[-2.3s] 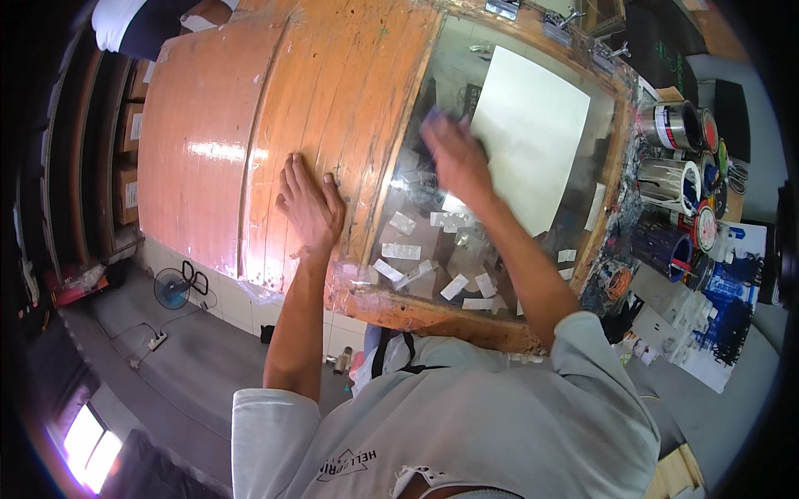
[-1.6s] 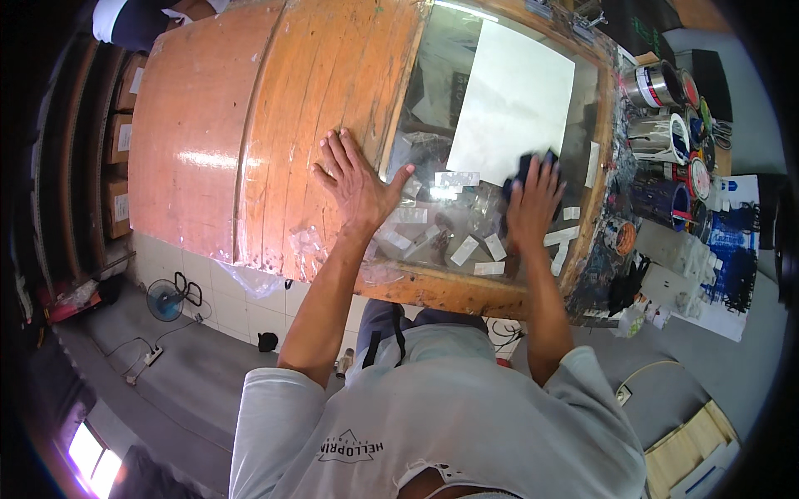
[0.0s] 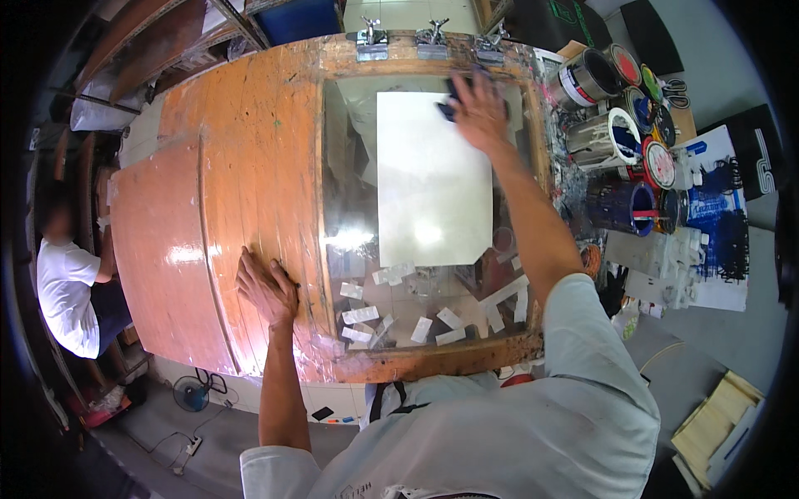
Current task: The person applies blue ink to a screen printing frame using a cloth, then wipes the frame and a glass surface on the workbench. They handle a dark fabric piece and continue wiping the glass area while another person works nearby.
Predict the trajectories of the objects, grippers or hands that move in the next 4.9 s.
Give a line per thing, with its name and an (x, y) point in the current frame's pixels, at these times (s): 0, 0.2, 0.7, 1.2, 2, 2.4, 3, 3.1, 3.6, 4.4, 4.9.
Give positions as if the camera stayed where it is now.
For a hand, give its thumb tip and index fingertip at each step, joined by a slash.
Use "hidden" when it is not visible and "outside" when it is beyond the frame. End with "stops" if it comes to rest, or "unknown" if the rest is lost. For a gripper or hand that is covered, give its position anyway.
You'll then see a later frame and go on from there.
dark blue wiping cloth: (459, 100) (403, 256) (359, 232) (401, 179) (222, 227) (230, 208) (224, 226) hidden hidden hidden (224, 247)
small orange packet: hidden hidden hidden hidden hidden hidden (234, 213) (234, 213) (216, 219) (195, 254) (190, 265)
left hand: (272, 261)/(243, 249) (272, 261)/(244, 248) (272, 259)/(246, 244) (280, 259)/(255, 240) (223, 383)/(217, 377) (218, 341)/(211, 333) (244, 280)/(243, 260) (251, 276)/(246, 255) (224, 238)/(224, 227) (220, 264)/(220, 257) (180, 335)/(176, 324)
right hand: (450, 103)/(456, 79) (397, 261)/(395, 233) (358, 257)/(354, 222) (393, 189)/(381, 167) (211, 229)/(223, 216) (225, 209)/(229, 199) (228, 230)/(241, 221) (220, 233)/(237, 226) (209, 250)/(224, 243) (230, 244)/(249, 234) (219, 242)/(228, 235)

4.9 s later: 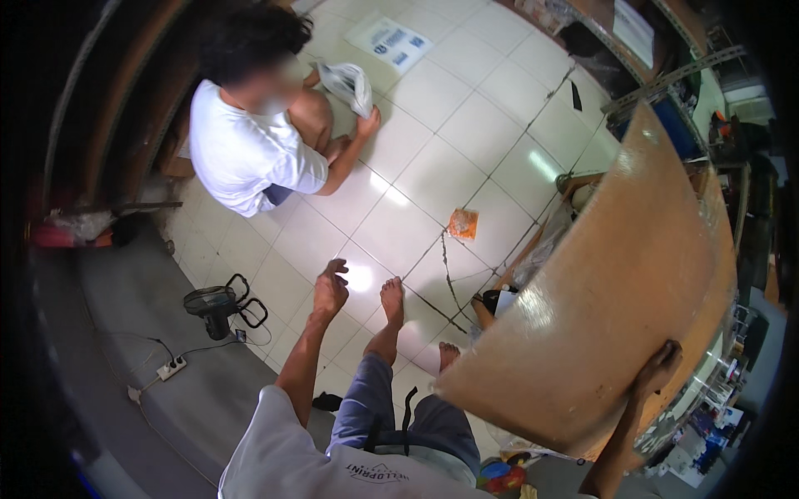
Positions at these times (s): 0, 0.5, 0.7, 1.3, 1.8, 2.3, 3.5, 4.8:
dark blue wiping cloth: (670, 353) (657, 328) (648, 380) (660, 433) (680, 388) (702, 325) (659, 396) (699, 406)
right hand: (670, 345)/(671, 342) (654, 327)/(655, 320) (656, 371)/(654, 366) (671, 433)/(671, 426) (673, 390)/(686, 378) (695, 335)/(704, 322) (648, 410)/(656, 396) (702, 405)/(697, 407)

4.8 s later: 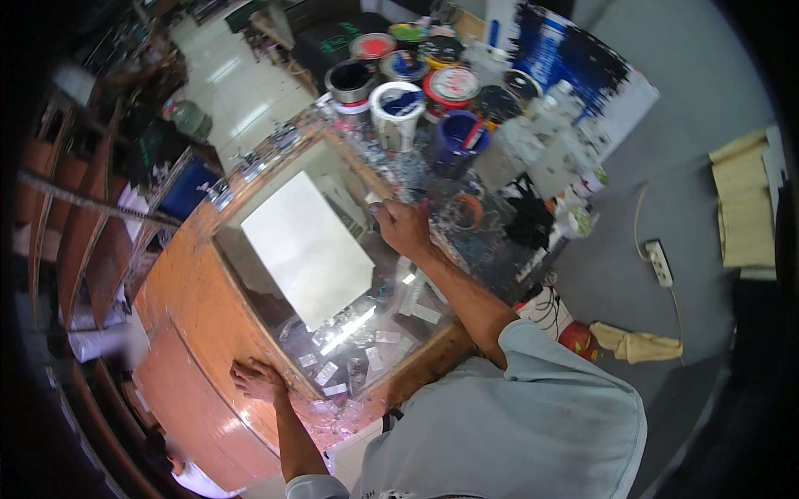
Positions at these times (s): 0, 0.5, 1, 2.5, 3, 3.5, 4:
dark blue wiping cloth: (381, 212) (484, 200) (526, 238) (277, 395) (274, 365) (227, 419) (140, 460)
left hand: (249, 359)/(233, 363) (242, 353)/(225, 355) (313, 401)/(295, 395) outside outside outside (273, 496)/(270, 494)
right hand: (378, 206)/(387, 212) (490, 205)/(493, 193) (518, 236)/(518, 227) (273, 399)/(269, 389) (264, 372)/(276, 356) (218, 421)/(222, 407) (143, 466)/(133, 453)

